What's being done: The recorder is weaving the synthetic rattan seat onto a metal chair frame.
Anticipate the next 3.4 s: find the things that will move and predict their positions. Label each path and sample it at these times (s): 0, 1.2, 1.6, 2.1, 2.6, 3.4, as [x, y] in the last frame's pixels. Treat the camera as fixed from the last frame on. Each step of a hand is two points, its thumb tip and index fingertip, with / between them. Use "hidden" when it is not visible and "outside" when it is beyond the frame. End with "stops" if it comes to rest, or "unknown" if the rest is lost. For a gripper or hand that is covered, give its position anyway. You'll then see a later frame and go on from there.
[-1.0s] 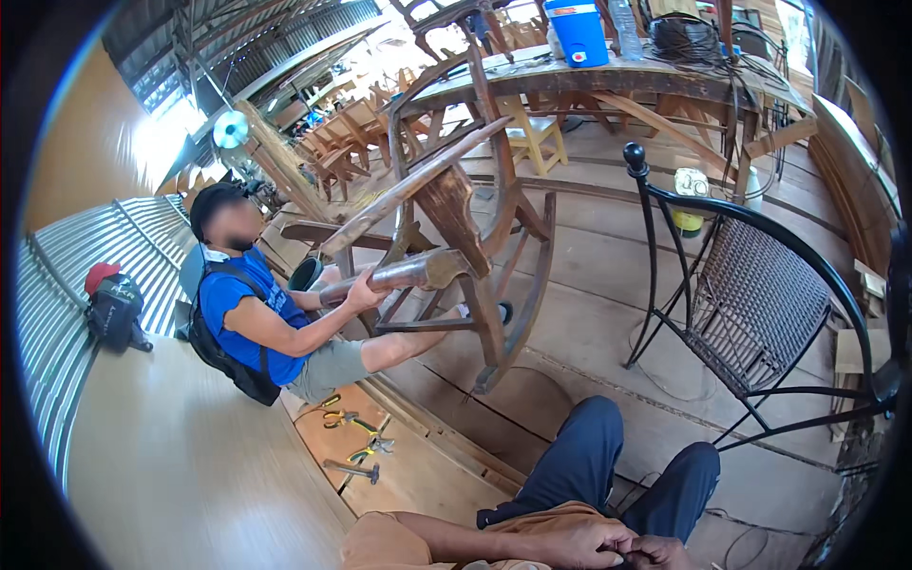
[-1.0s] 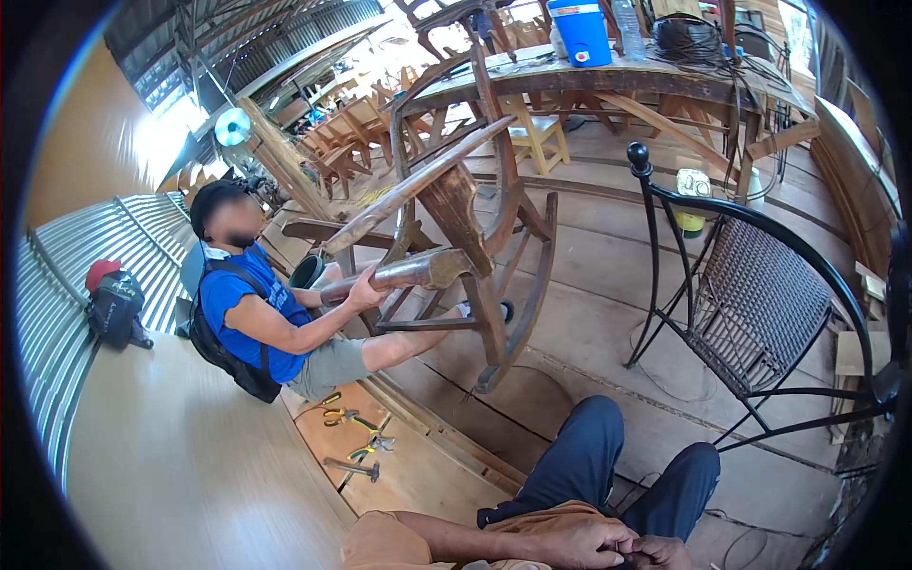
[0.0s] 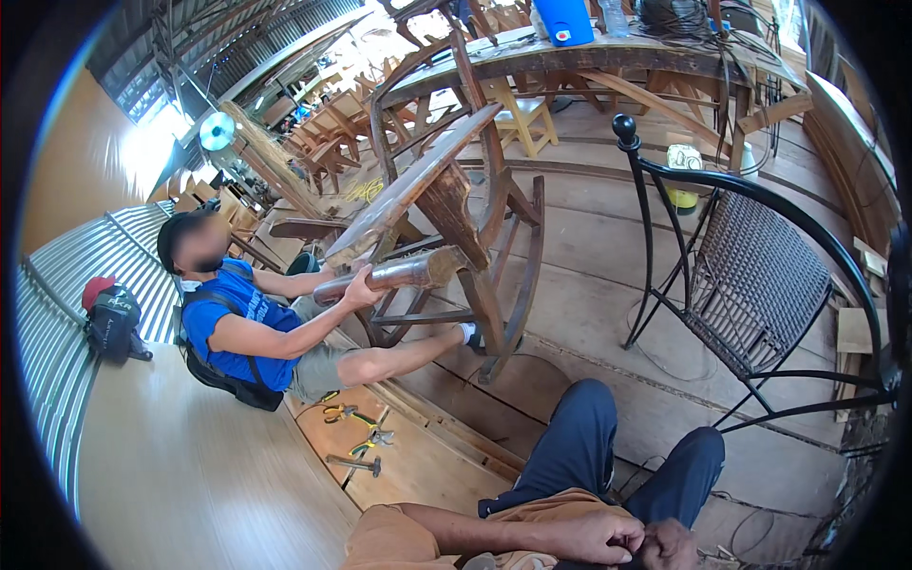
black fabric strap: hidden [522, 470] [503, 471] [540, 475] [623, 396] [771, 159]
left hand: [629, 557]/[629, 550] [556, 447]/[564, 455] [520, 439]/[527, 444] [558, 456]/[567, 462] [630, 392]/[632, 408] [786, 124]/[774, 204]
right hand: [652, 537]/[646, 533] outside outside unknown

